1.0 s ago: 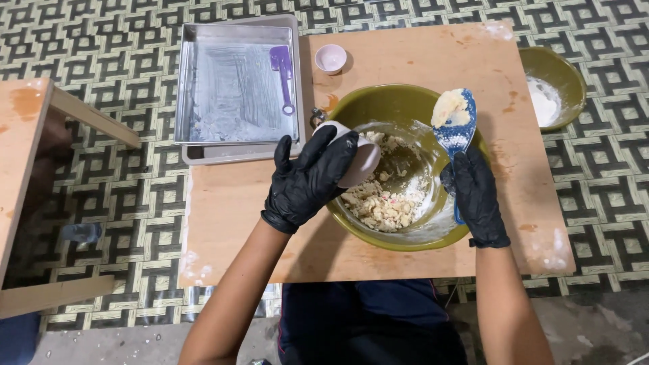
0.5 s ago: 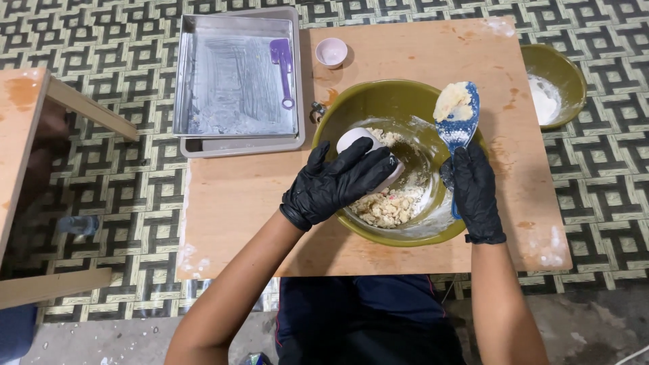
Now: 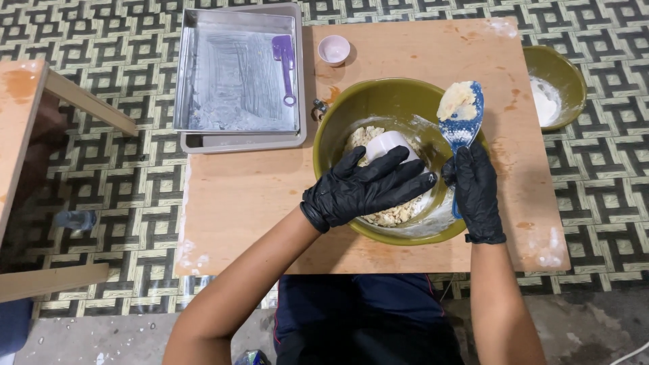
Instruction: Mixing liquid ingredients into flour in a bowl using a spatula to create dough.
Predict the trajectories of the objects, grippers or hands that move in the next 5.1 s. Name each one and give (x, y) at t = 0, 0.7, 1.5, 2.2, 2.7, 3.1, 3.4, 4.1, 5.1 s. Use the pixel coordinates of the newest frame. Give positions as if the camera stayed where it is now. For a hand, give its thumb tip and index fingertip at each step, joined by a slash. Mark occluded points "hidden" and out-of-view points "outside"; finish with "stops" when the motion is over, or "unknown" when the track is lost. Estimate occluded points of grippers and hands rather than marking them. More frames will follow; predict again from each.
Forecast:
pale pink plastic cup: (393, 157) (411, 164) (361, 156) (365, 70) (379, 104) (403, 150) (398, 153) (327, 29) (321, 71)
blue paddle spatula: (460, 127) (459, 127) (458, 127) (459, 128) (459, 127) (460, 127) (459, 127) (460, 133) (452, 139)
left hand: (381, 170)/(399, 147) (391, 168)/(418, 153) (348, 163)/(377, 157) (369, 83)/(406, 79) (370, 115)/(409, 111) (383, 167)/(415, 141) (395, 183)/(419, 140) (339, 57)/outside (335, 94)/(289, 55)
right hand: (461, 152)/(454, 147) (456, 151)/(454, 146) (461, 151)/(459, 141) (463, 152)/(461, 147) (460, 153)/(463, 143) (461, 152)/(456, 144) (459, 148)/(463, 136) (462, 159)/(457, 149) (454, 164)/(449, 150)

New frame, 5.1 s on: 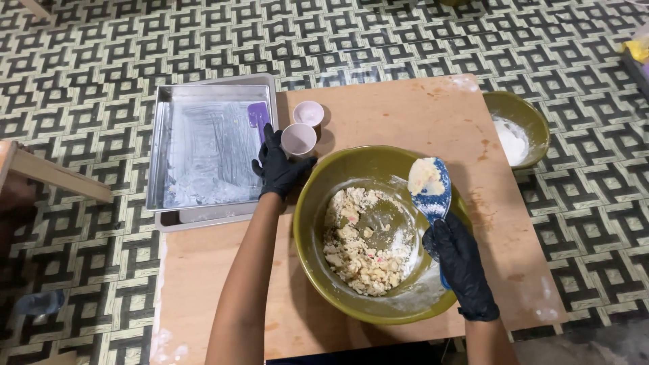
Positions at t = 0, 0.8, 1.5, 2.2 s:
blue paddle spatula: (432, 201) (422, 261) (362, 214) (350, 254)
left hand: (314, 159)/(267, 126) (315, 262)/(299, 243) (311, 255)/(300, 238) (311, 256)/(299, 239)
right hand: (437, 226)/(430, 211) (428, 262)/(429, 242) (378, 227)/(379, 206) (366, 257)/(361, 257)

